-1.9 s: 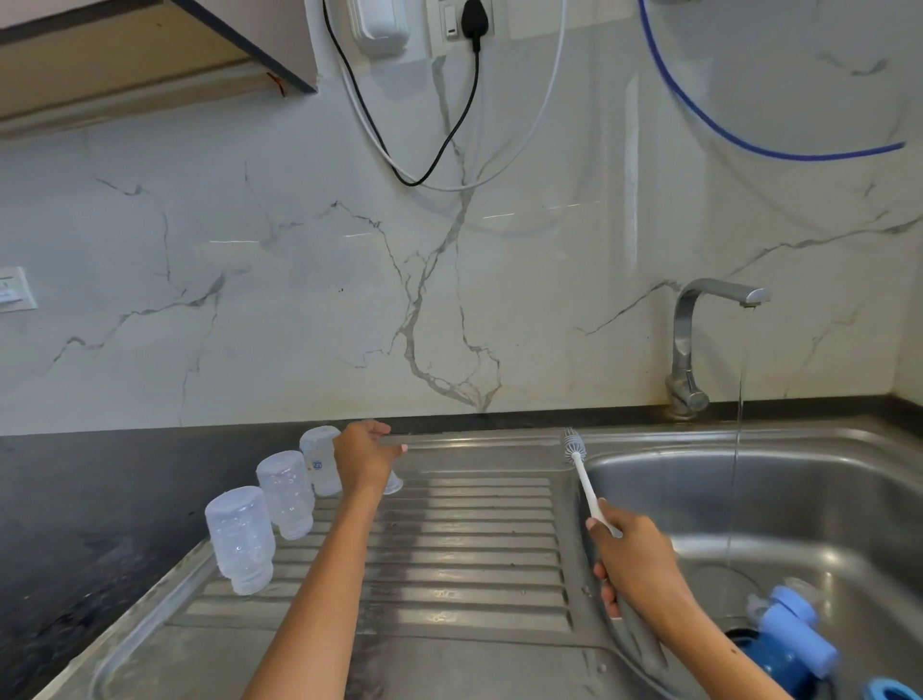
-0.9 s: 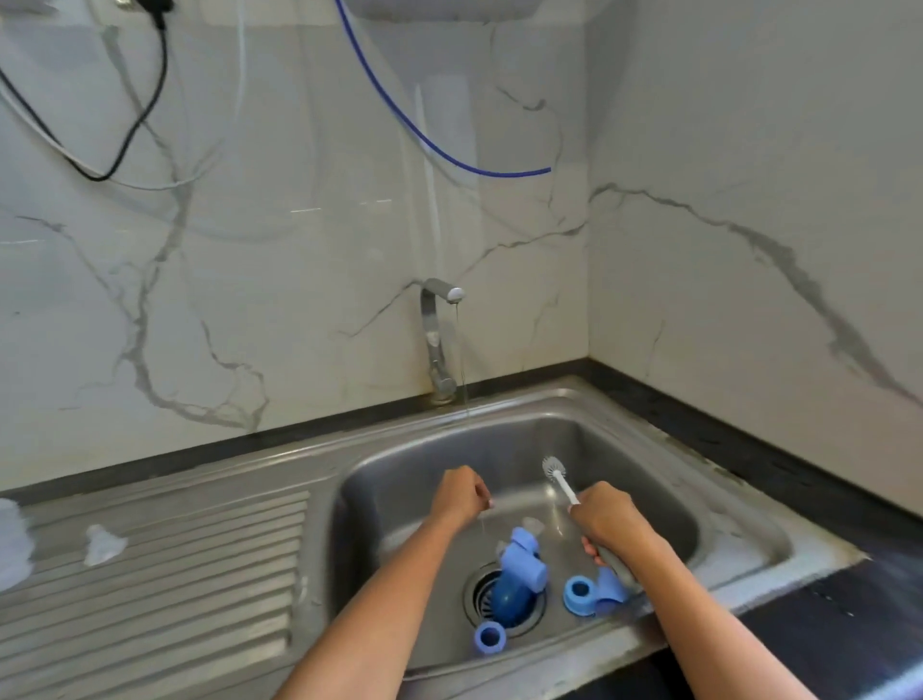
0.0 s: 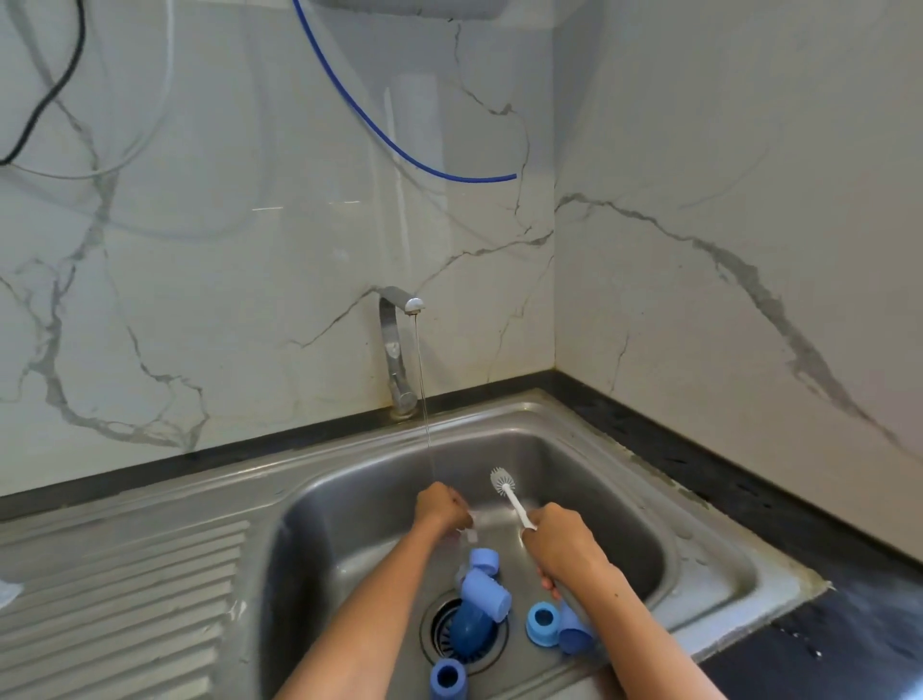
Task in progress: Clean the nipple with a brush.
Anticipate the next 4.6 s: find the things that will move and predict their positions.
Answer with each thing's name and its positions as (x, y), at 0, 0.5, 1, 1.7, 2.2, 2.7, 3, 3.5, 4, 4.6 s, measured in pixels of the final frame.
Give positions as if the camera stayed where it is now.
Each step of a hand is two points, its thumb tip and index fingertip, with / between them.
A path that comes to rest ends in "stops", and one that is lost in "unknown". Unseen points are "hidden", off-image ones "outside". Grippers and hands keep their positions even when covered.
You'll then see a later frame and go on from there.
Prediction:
white and grey bottle brush: (534, 531) (519, 540) (509, 528) (497, 520) (483, 514) (487, 517) (490, 525) (482, 511) (491, 506) (488, 503)
clear silicone bottle nipple: (469, 534) (425, 540) (403, 500) (390, 483) (417, 454) (422, 457) (407, 459) (426, 451) (424, 442) (413, 435)
left hand: (467, 528)/(469, 522) (435, 536)/(423, 529) (414, 478)/(415, 483) (381, 486)/(403, 484) (417, 456)/(418, 453) (422, 462)/(419, 452) (398, 470)/(409, 456) (428, 461)/(428, 451) (425, 445)/(436, 442) (424, 445)/(418, 442)
right hand: (536, 530)/(524, 530) (520, 543)/(509, 542) (508, 532)/(499, 511) (496, 519)/(484, 490) (481, 508)/(467, 481) (485, 509)/(470, 484) (482, 515)/(468, 492) (481, 501)/(466, 477) (489, 496)/(476, 474) (485, 495)/(472, 470)

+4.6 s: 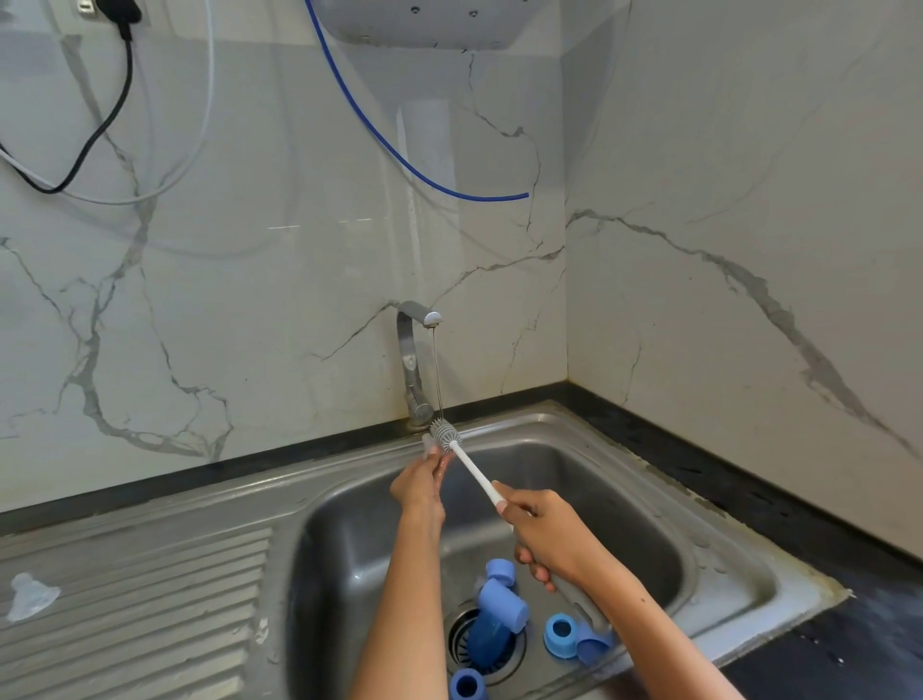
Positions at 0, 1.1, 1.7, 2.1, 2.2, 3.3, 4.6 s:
white and grey bottle brush: (506, 509) (513, 529) (512, 511) (502, 527) (504, 518) (511, 529) (513, 518)
clear silicone bottle nipple: (431, 445) (438, 468) (441, 457) (426, 458) (440, 460) (433, 464) (447, 461)
left hand: (442, 454)/(436, 452) (439, 475)/(438, 465) (430, 452)/(448, 454) (434, 467)/(436, 455) (447, 475)/(452, 458) (447, 475)/(447, 465) (448, 446)/(448, 458)
right hand: (503, 501)/(490, 477) (510, 516)/(494, 494) (509, 498)/(497, 481) (499, 515)/(484, 495) (503, 509)/(487, 491) (510, 521)/(494, 490) (513, 510)/(503, 500)

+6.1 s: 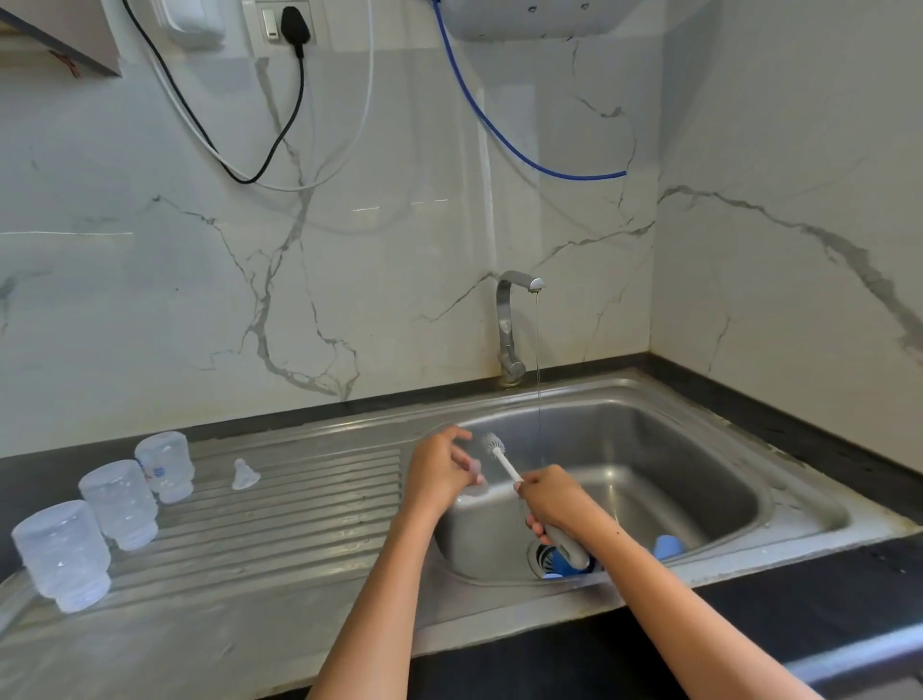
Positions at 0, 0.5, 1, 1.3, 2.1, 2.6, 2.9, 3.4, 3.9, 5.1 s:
white and grey bottle brush: (525, 491) (444, 486) (442, 494) (448, 491) (450, 489) (490, 470) (634, 464) (649, 476) (646, 474) (614, 462)
clear silicone bottle nipple: (475, 473) (279, 486) (232, 507) stops
clear silicone bottle nipple: hidden hidden (556, 520) (556, 520) (556, 520) (556, 520) (556, 520) (559, 517) (563, 514) (507, 426)
left hand: (482, 478)/(474, 439) (286, 484)/(271, 458) (222, 498)/(223, 485) (224, 500)/(229, 487) (230, 492)/(226, 480) (295, 457)/(303, 445) (446, 445)/(454, 438) (551, 475)/(556, 476) (566, 507)/(553, 512) (504, 418)/(512, 430)
right hand: (522, 484)/(512, 486) (443, 481)/(429, 484) (444, 491)/(430, 494) (445, 483)/(435, 474) (446, 483)/(437, 473) (489, 466)/(477, 465) (631, 462)/(620, 466) (653, 472)/(637, 477) (648, 469)/(633, 467) (610, 453)/(597, 443)

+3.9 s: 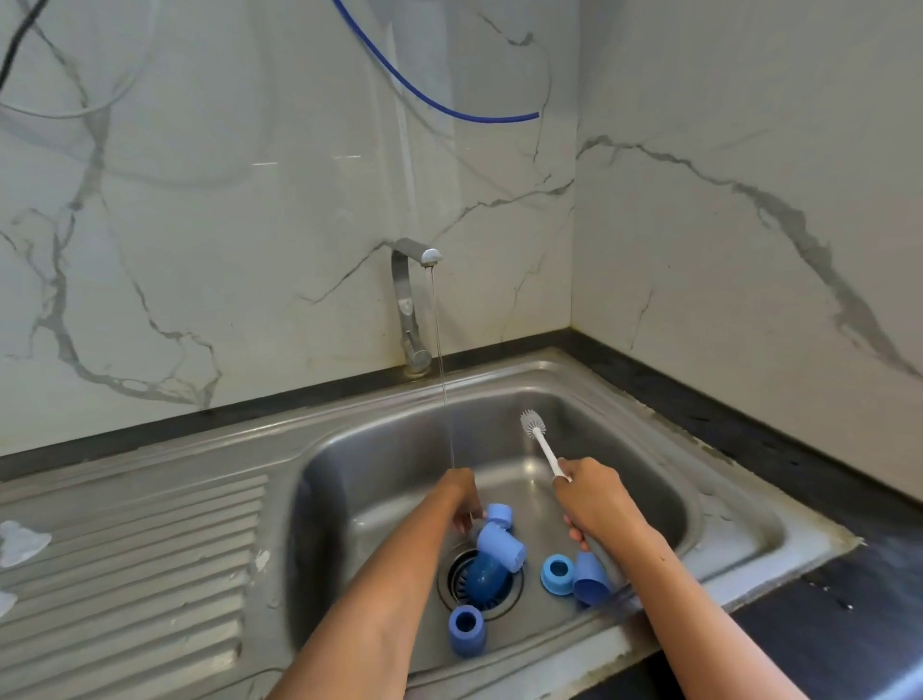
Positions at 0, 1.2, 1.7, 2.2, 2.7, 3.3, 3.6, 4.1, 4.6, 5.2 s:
white and grey bottle brush: (565, 483) (527, 478) (514, 481) (515, 478) (516, 473) (520, 480) (518, 472) stops
clear silicone bottle nipple: (477, 525) (396, 443) (434, 423) (436, 414) (443, 409) (433, 416) (448, 413) (429, 404) (422, 399) (455, 409)
left hand: (481, 515)/(467, 523) (396, 429)/(407, 444) (436, 428)/(437, 422) (445, 424)/(442, 418) (450, 422)/(450, 416) (436, 424)/(437, 417) (453, 423)/(449, 413) (424, 399)/(431, 401) (430, 400)/(425, 406) (459, 415)/(454, 409)
right hand: (567, 479)/(551, 474) (522, 469)/(508, 453) (508, 471)/(490, 452) (514, 473)/(499, 445) (514, 468)/(501, 441) (517, 475)/(500, 449) (514, 466)/(500, 439) stops

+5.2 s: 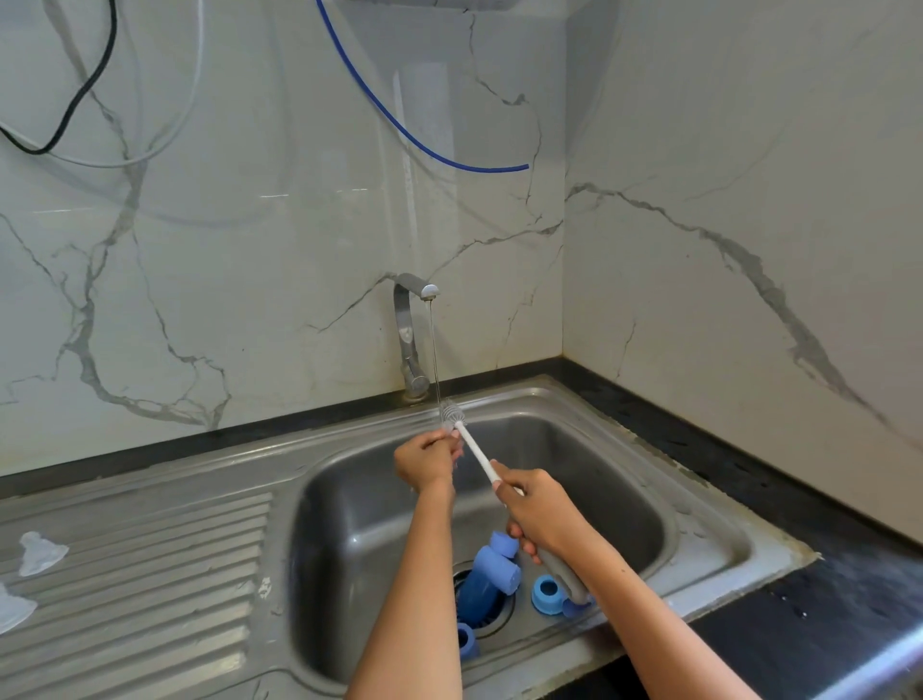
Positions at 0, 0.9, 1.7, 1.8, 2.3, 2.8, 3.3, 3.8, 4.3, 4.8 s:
clear silicone bottle nipple: (450, 432) (440, 438) (449, 436) (440, 423) (430, 432) (439, 438) (436, 445) (446, 428) (417, 443) (430, 433)
left hand: (455, 437)/(449, 431) (440, 448)/(433, 436) (452, 440)/(442, 432) (443, 435)/(434, 431) (441, 441)/(443, 430) (442, 446)/(443, 441) (435, 450)/(439, 449) (444, 434)/(444, 417) (416, 435)/(431, 438) (431, 437)/(434, 430)

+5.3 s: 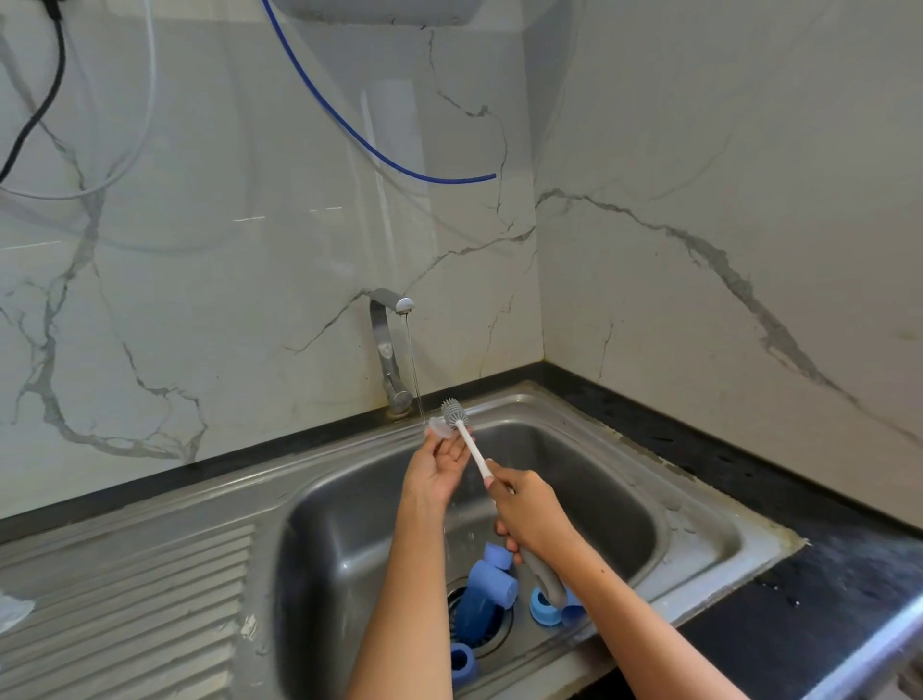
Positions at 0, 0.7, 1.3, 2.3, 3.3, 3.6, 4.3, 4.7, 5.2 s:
white and grey bottle brush: (493, 485) (494, 496) (470, 525) (421, 563) (282, 588) (282, 592) (284, 597) (280, 598) (446, 521)
clear silicone bottle nipple: (440, 427) (434, 436) (395, 525) (350, 547) outside outside outside outside outside
left hand: (442, 433)/(457, 427) (438, 436)/(445, 431) (416, 520)/(390, 528) (375, 540)/(349, 555) outside outside outside outside (196, 546)/(205, 545)
right hand: (492, 478)/(482, 457) (495, 490)/(485, 472) (474, 522)/(457, 503) (423, 564)/(410, 551) (289, 583)/(270, 602) (289, 591)/(265, 611) (286, 593)/(267, 590) (284, 593)/(265, 600) (449, 524)/(433, 539)

